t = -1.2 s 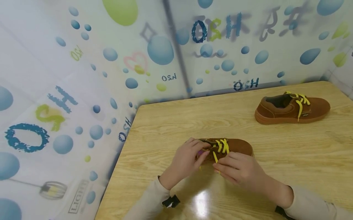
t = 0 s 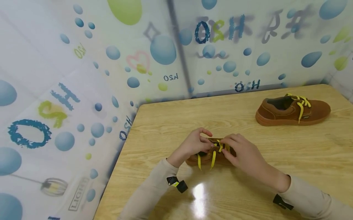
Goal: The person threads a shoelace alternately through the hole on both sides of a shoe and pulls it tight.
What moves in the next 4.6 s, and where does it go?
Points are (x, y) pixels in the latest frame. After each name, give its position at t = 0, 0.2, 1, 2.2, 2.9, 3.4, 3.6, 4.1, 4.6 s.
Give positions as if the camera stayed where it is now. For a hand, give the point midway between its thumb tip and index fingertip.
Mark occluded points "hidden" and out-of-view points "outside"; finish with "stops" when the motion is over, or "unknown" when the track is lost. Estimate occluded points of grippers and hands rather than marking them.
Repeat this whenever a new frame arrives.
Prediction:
left hand: (210, 141) (210, 143) (197, 152) (197, 144) (206, 131) (210, 141) stops
right hand: (218, 147) (217, 148) (218, 149) (217, 146) (210, 124) (208, 115) (206, 112) (203, 114) (202, 131)

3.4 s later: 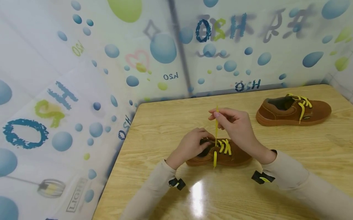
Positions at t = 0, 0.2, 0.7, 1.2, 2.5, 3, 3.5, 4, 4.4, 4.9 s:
yellow shoelace: (220, 142) (219, 142) (220, 146) (219, 145) (221, 145) (221, 146) (220, 147) (217, 149) stops
right hand: (209, 115) (208, 113) (204, 114) (202, 131) (210, 121) (212, 132) (214, 143) stops

